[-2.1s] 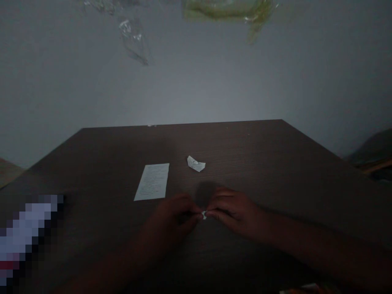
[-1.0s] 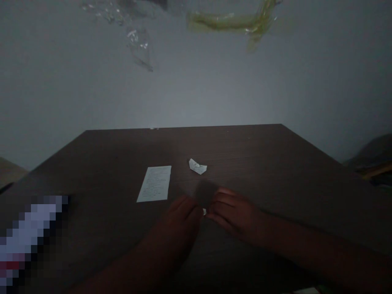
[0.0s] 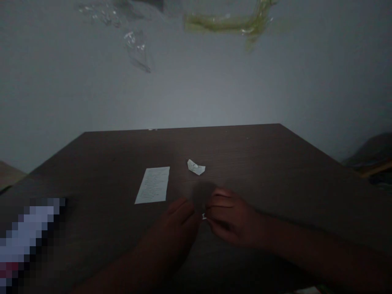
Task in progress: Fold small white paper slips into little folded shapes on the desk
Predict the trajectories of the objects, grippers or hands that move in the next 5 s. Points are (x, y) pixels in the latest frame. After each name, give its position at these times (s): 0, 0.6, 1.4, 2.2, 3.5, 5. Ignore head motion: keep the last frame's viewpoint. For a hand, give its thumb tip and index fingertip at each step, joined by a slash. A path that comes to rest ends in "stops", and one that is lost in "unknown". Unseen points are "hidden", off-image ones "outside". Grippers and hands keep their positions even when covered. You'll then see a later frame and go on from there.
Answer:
small folded white paper slip: (204, 216) (206, 217) (197, 203) (196, 214) (202, 218) (203, 201)
left hand: (190, 220)/(198, 233) (197, 221)/(198, 227) (189, 215)/(195, 222) (187, 214)/(195, 211) (196, 214)/(202, 222) (200, 207)/(201, 208)
right hand: (208, 218)/(208, 226) (206, 211)/(207, 210) (210, 209)/(209, 212) (207, 224)/(198, 223) (208, 204)/(208, 203) (202, 207)/(207, 202)

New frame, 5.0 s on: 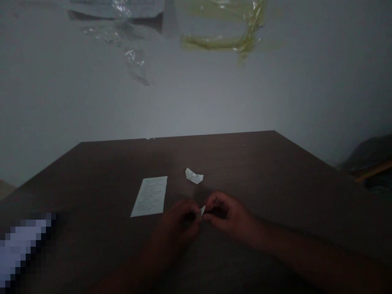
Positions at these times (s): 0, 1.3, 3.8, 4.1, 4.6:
small folded white paper slip: (202, 212) (204, 210) (202, 219) (204, 223) (206, 223)
left hand: (199, 218)/(200, 219) (202, 220)/(202, 211) (198, 219)/(199, 219) (201, 228)/(202, 224) (201, 216)/(196, 214)
right hand: (201, 218)/(206, 212) (207, 214)/(205, 211) (201, 218)/(204, 214) (201, 217)/(210, 215) (203, 238)/(206, 221)

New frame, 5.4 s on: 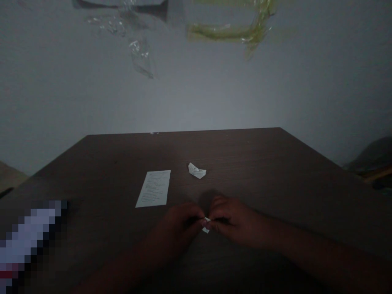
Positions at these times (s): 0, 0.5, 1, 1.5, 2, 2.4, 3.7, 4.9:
small folded white paper slip: (206, 225) (205, 221) (204, 203) (206, 209) (207, 205) (205, 204) (205, 208) (198, 209)
left hand: (204, 222)/(204, 228) (200, 214)/(201, 223) (190, 202)/(190, 208) (200, 216)/(200, 215) (198, 216)/(203, 220) (199, 223)/(204, 224) (206, 241)/(218, 224) (186, 214)/(187, 221)
right hand: (202, 225)/(209, 233) (204, 216)/(208, 222) (211, 201)/(216, 204) (208, 207)/(213, 209) (204, 208)/(211, 200) (208, 205)/(204, 195) (214, 212)/(204, 212) unknown

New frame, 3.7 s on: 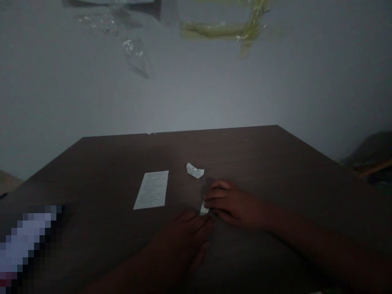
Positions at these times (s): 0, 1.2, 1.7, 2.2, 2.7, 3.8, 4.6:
small folded white paper slip: (204, 208) (197, 210) (204, 209) (209, 194) (216, 186) (212, 196) (211, 196)
folded white paper shape: (195, 171) (195, 171) (195, 171) (195, 172) (202, 206) (202, 202) (201, 201)
left hand: (206, 242)/(218, 225) (185, 215)/(186, 222) (186, 200)/(193, 182) (190, 180)/(192, 168) (196, 212)/(199, 204) (204, 213)/(201, 191) (202, 212)/(199, 192)

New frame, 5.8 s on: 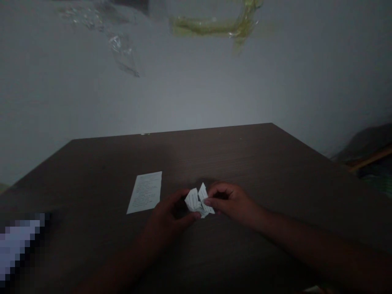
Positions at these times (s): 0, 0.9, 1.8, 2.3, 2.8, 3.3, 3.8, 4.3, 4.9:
small folded white paper slip: (206, 199) (203, 209) hidden hidden hidden hidden hidden hidden hidden
folded white paper shape: (195, 203) (196, 209) (197, 212) (199, 217) (198, 216) (198, 214) (190, 193) (188, 200) (186, 173)
left hand: (196, 213)/(194, 193) (194, 216)/(201, 206) (190, 219)/(196, 223) (195, 225)/(201, 213) (195, 223)/(200, 209) (194, 217)/(200, 213) (187, 197)/(188, 194) (184, 200)/(188, 191) (173, 202)/(170, 191)
right hand: (203, 202)/(208, 203) (205, 215)/(198, 211) (204, 216)/(204, 213) (204, 218)/(203, 214) (206, 210)/(205, 218) (203, 209)/(203, 215) (195, 191)/(194, 180) (195, 204)/(196, 200) (196, 191)/(192, 175)

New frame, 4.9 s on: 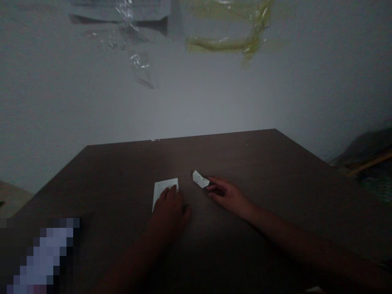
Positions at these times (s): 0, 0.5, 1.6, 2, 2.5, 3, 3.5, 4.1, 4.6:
rectangular printed paper slip: (165, 194) (191, 204) (212, 224) (212, 218) (213, 215) (214, 219) (213, 213) stops
left hand: (187, 206)/(183, 195) (193, 222)/(199, 209) (221, 250)/(215, 220) (216, 234)/(210, 220) (212, 229)/(210, 217) (207, 230)/(215, 225) (200, 220)/(204, 210) stops
right hand: (208, 195)/(203, 180) (214, 207)/(209, 203) (216, 204)/(217, 204) (220, 189)/(222, 187) (217, 202)/(218, 194) (220, 202)/(216, 204) (218, 207)/(215, 213) (217, 217)/(211, 216) (217, 220)/(207, 212)

